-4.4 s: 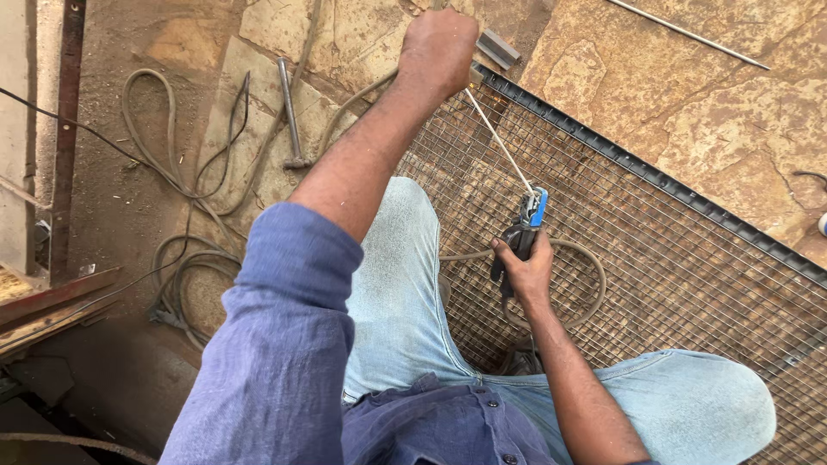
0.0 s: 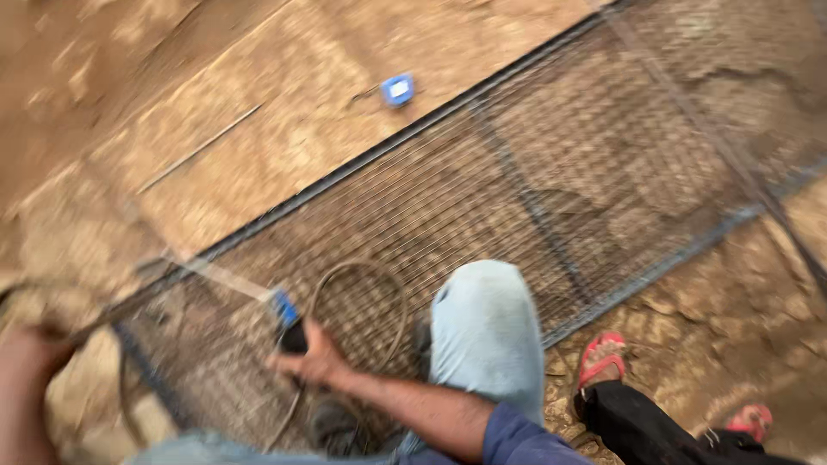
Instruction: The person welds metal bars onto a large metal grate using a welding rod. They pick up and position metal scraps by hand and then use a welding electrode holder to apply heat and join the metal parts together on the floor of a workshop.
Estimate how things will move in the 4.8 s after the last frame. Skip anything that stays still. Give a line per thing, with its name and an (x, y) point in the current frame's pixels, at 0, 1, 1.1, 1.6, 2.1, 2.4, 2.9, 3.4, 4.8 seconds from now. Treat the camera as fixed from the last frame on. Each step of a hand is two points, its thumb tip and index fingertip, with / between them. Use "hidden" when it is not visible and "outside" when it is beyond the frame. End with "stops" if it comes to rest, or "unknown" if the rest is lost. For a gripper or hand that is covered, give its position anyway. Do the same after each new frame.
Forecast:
blue and black electrode holder: (289, 323) (312, 345) (311, 346) (310, 379) (310, 364) (312, 360) (310, 344) (308, 341) (319, 359)
white coated welding rod: (220, 275) (226, 299) (223, 304) (221, 356) (222, 344) (223, 340) (221, 324) stops
long square metal tube: (123, 307) (117, 334) (117, 333) (128, 344) (135, 343) (133, 344) (138, 341) (141, 344) (145, 340)
left hand: (82, 317)/(48, 326) (98, 344)/(64, 341) (98, 342)/(68, 337) (103, 358)/(83, 360) (115, 359)/(100, 355) (109, 363)/(98, 355) (115, 361)/(97, 361) (119, 365)/(104, 363) (117, 359)/(99, 356)
right hand: (273, 358)/(290, 327) (296, 367)/(307, 353) (297, 371)/(306, 356) (303, 414)/(309, 384) (301, 401)/(310, 377) (304, 396)/(311, 372) (306, 379)/(311, 352) (304, 375)/(310, 350) (317, 395)/(322, 368)

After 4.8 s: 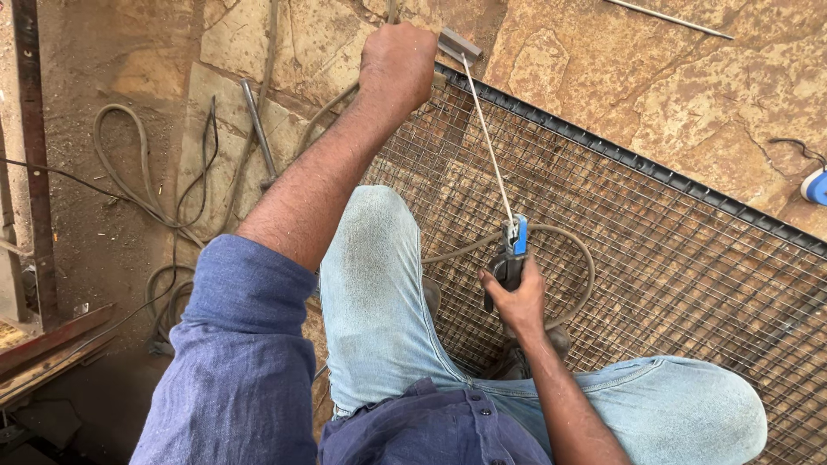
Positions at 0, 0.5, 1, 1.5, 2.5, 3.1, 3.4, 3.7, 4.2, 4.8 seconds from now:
blue and black electrode holder: (513, 254) (502, 261) (497, 257) (496, 255) (495, 255) (495, 253) (496, 253) (496, 252) (495, 253) (490, 256)
white coated welding rod: (487, 137) (470, 161) (463, 157) (464, 161) (461, 156) (465, 160) (462, 155) (465, 157) (463, 155) (453, 162)

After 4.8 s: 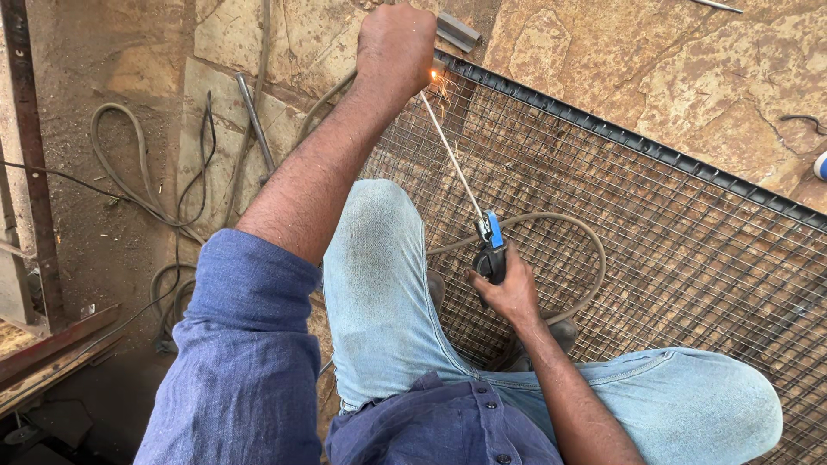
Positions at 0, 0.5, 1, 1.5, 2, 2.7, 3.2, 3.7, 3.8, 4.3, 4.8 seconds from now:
blue and black electrode holder: (491, 248) (543, 263) (740, 297) (597, 250) (584, 239) (597, 231) (707, 270) (789, 320) (784, 316) (793, 326) (801, 334)
white coated welding rod: (451, 154) (523, 149) outside (555, 68) (486, 98) (458, 140) (624, 180) outside outside hidden hidden
long square metal tube: hidden (441, 67) (411, 117) (459, 329) (459, 329) (459, 329) (459, 329) (474, 203) (474, 206) (484, 209) (460, 162)
left hand: (417, 61)/(404, 40) (411, 54)/(406, 31) (368, 121)/(366, 108) (414, 139)/(415, 116) (548, 187)/(581, 173) (551, 189)/(575, 185) (437, 202)/(420, 169) (402, 203)/(397, 189) (407, 210)/(402, 186) (405, 153)/(408, 138) (419, 50)/(400, 38)
right hand: (472, 275)/(495, 252) (509, 286)/(534, 268) (779, 310)/(726, 266) (566, 263)/(584, 241) (552, 255)/(571, 253) (568, 248)/(577, 255) (689, 253)/(692, 249) (821, 313)/(779, 288) (817, 312)/(774, 287) outside/(789, 293) outside/(794, 308)

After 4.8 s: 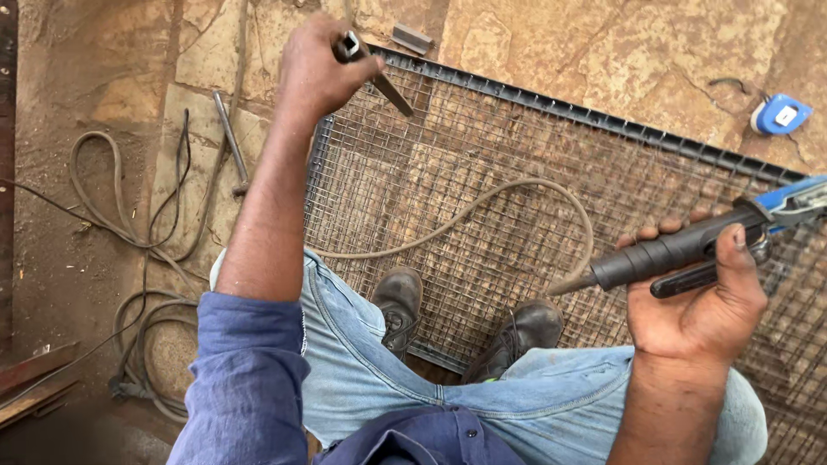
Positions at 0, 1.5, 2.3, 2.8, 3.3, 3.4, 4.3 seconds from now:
blue and black electrode holder: (711, 239) (639, 230) (633, 245) (609, 269) (470, 267) (472, 263) (478, 260)
white coated welding rod: hidden (634, 72) (584, 106) (546, 174) (431, 186) (442, 185) (456, 181)
long square metal tube: (379, 78) (398, 32) (420, 44) (411, 43) (369, 1) outside hidden
left hand: (372, 64)/(354, 56) (414, 65)/(417, 57) (401, 78)/(394, 58) (398, 74)/(391, 62) (405, 87)/(398, 64) (401, 87)/(398, 70) (403, 95)/(402, 79)
right hand: (733, 232)/(704, 222) (649, 225)/(633, 216) (616, 240)/(620, 227) (579, 270)/(592, 256) (441, 277)/(463, 260) (443, 272)/(465, 256) (451, 266)/(473, 252)

